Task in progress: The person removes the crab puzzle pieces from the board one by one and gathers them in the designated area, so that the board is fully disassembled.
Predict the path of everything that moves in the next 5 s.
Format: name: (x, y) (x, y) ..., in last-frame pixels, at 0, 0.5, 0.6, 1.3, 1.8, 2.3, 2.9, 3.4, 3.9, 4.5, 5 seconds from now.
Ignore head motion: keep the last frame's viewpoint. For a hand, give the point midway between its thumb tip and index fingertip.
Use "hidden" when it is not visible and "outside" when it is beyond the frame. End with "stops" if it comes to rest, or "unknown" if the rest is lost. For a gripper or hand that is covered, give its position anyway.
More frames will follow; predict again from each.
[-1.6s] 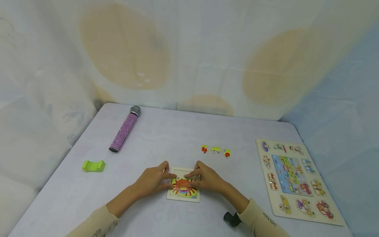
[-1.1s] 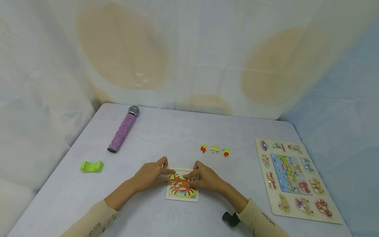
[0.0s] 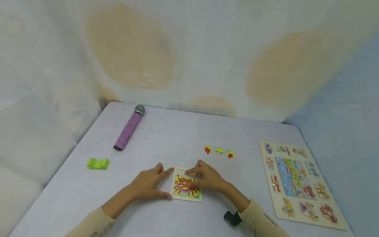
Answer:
crab puzzle piece with yellow edge and orange tab: (179, 180) (180, 180) (180, 180) (181, 180) (187, 174) (205, 162) (208, 160) stops
right hand: (187, 180) (183, 180) (182, 180) (182, 180) (189, 174) (207, 163) (210, 161) (201, 168) (190, 179) stops

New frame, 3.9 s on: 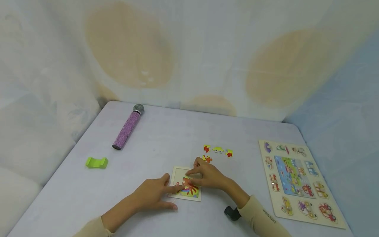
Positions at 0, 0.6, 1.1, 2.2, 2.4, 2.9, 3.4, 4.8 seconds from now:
left hand: (182, 198) (184, 201) (184, 197) (184, 195) (184, 190) (189, 179) stops
right hand: (188, 178) (188, 178) (188, 178) (193, 175) (196, 180) (197, 185) stops

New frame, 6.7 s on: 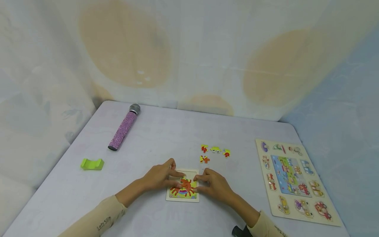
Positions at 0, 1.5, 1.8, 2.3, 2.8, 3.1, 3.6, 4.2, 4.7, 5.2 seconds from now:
orange crab body puzzle piece: (185, 184) (182, 184) (182, 184) (182, 184) (180, 185) (180, 185) (180, 186) (185, 181) (206, 167) (216, 162)
left hand: (184, 180) (174, 184) stops
right hand: (194, 186) (189, 183) (186, 182) (183, 182) (182, 184) (182, 185) (181, 185) (188, 182) (210, 168) (219, 163)

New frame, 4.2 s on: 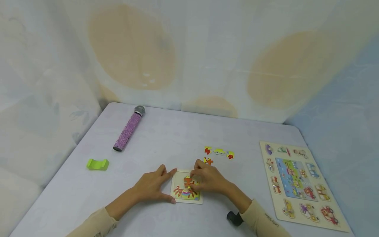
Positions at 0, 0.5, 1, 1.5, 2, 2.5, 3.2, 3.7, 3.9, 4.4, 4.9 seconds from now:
orange crab body puzzle piece: (188, 182) (210, 168) (220, 163) stops
left hand: (177, 185) (177, 185) (177, 185) (177, 185) (183, 196) (189, 203) stops
right hand: (191, 183) (213, 170) (222, 165) (215, 166) (194, 183) (194, 184) (193, 182) (201, 184) stops

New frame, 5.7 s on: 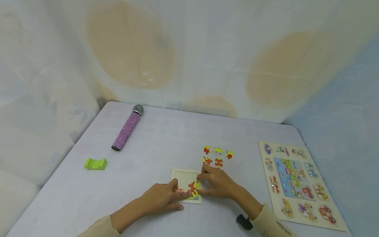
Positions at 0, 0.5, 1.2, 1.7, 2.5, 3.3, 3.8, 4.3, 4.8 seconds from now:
crab puzzle piece with orange limb and yellow-green edge: (194, 186) (194, 186) (200, 183) (224, 170) (230, 164) stops
left hand: (188, 202) (178, 182) (176, 185) (176, 184) (176, 184) (181, 212) stops
right hand: (199, 187) (198, 187) (204, 184) (227, 172) (231, 166) (182, 182) (178, 186) (176, 187) (177, 183)

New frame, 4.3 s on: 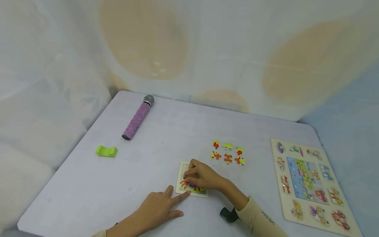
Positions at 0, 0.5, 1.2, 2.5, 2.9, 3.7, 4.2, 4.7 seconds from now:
yellow corner puzzle piece with crab legs: (184, 184) (184, 184) (184, 186) (184, 179) (184, 180) (216, 167) stops
left hand: (188, 204) (188, 203) (180, 177) (181, 178) (181, 178) (181, 178) (182, 178) (187, 183)
right hand: (185, 180) (186, 177) (186, 185) (185, 181) (186, 180) (218, 167) (208, 172) (197, 188)

